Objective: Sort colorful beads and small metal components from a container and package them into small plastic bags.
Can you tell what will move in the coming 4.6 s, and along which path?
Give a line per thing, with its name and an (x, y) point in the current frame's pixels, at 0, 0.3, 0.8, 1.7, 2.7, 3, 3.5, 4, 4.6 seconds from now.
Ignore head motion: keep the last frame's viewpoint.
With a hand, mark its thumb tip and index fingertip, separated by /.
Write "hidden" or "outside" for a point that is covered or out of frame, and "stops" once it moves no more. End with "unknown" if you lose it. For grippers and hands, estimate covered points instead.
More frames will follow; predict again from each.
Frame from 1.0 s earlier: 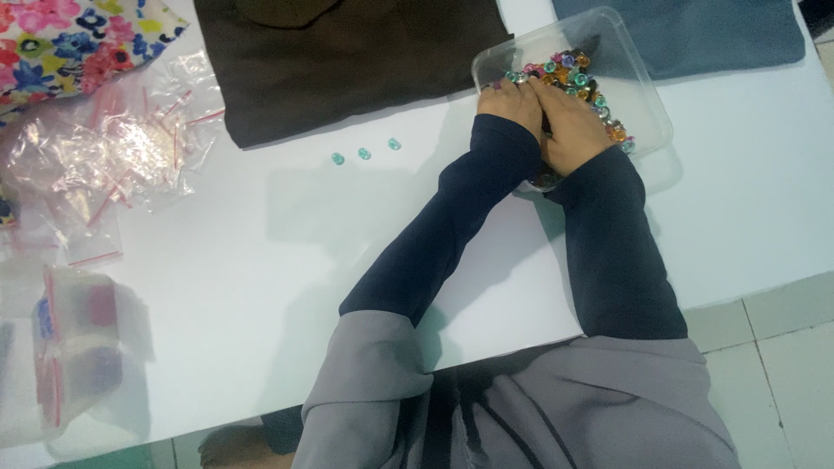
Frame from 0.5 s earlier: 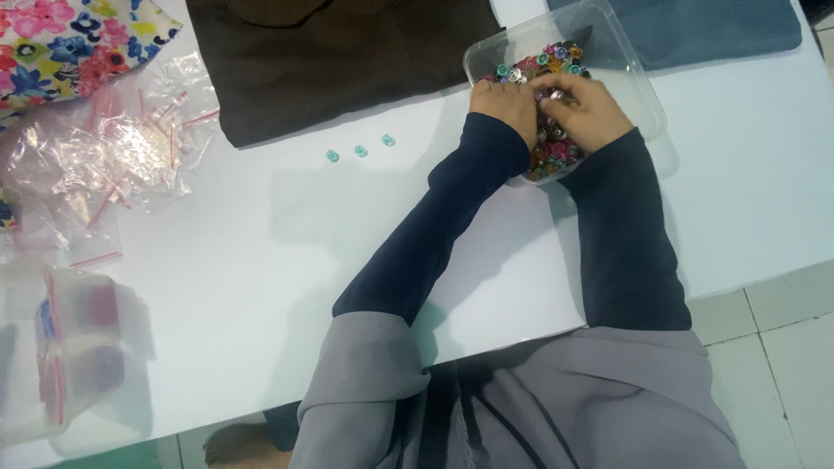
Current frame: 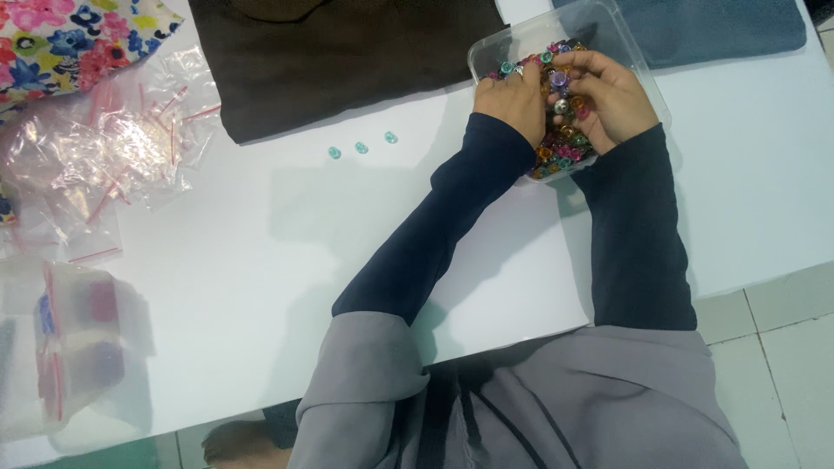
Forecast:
left hand: (533, 97)/(530, 83) (538, 96)/(533, 70) (544, 118)/(532, 70) (548, 101)/(527, 91) (550, 110)/(540, 68) (551, 91)/(552, 67) (527, 102)/(523, 93) (425, 156)/(422, 149) (308, 160)/(300, 151)
right hand: (571, 88)/(553, 64) (579, 89)/(560, 64) (540, 106)/(539, 65) (546, 107)/(545, 75) (552, 85)/(556, 79) (555, 80)/(557, 68) (536, 98)/(525, 92) (428, 176)/(405, 150) (363, 162)/(359, 133)

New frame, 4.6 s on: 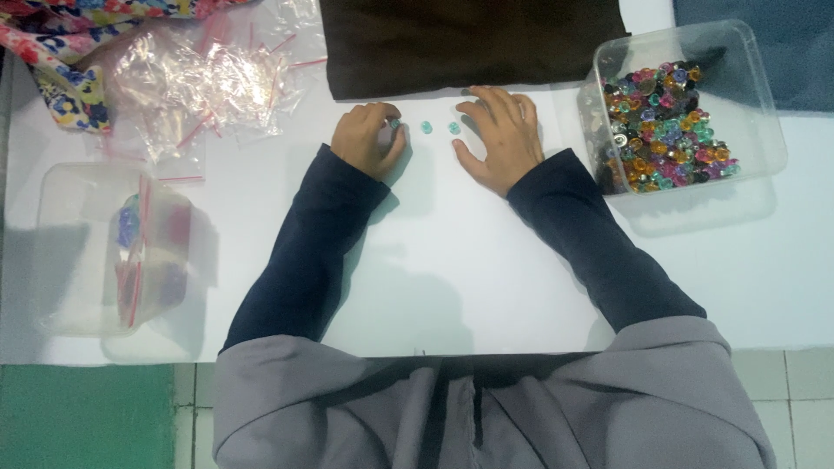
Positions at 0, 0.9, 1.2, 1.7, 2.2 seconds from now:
left hand: (400, 129)/(395, 118) (417, 138)/(407, 120) stops
right hand: (457, 142)/(461, 111) (469, 130)/(476, 112) (490, 126)/(494, 116) (492, 127)/(490, 114) (448, 166)/(449, 130)

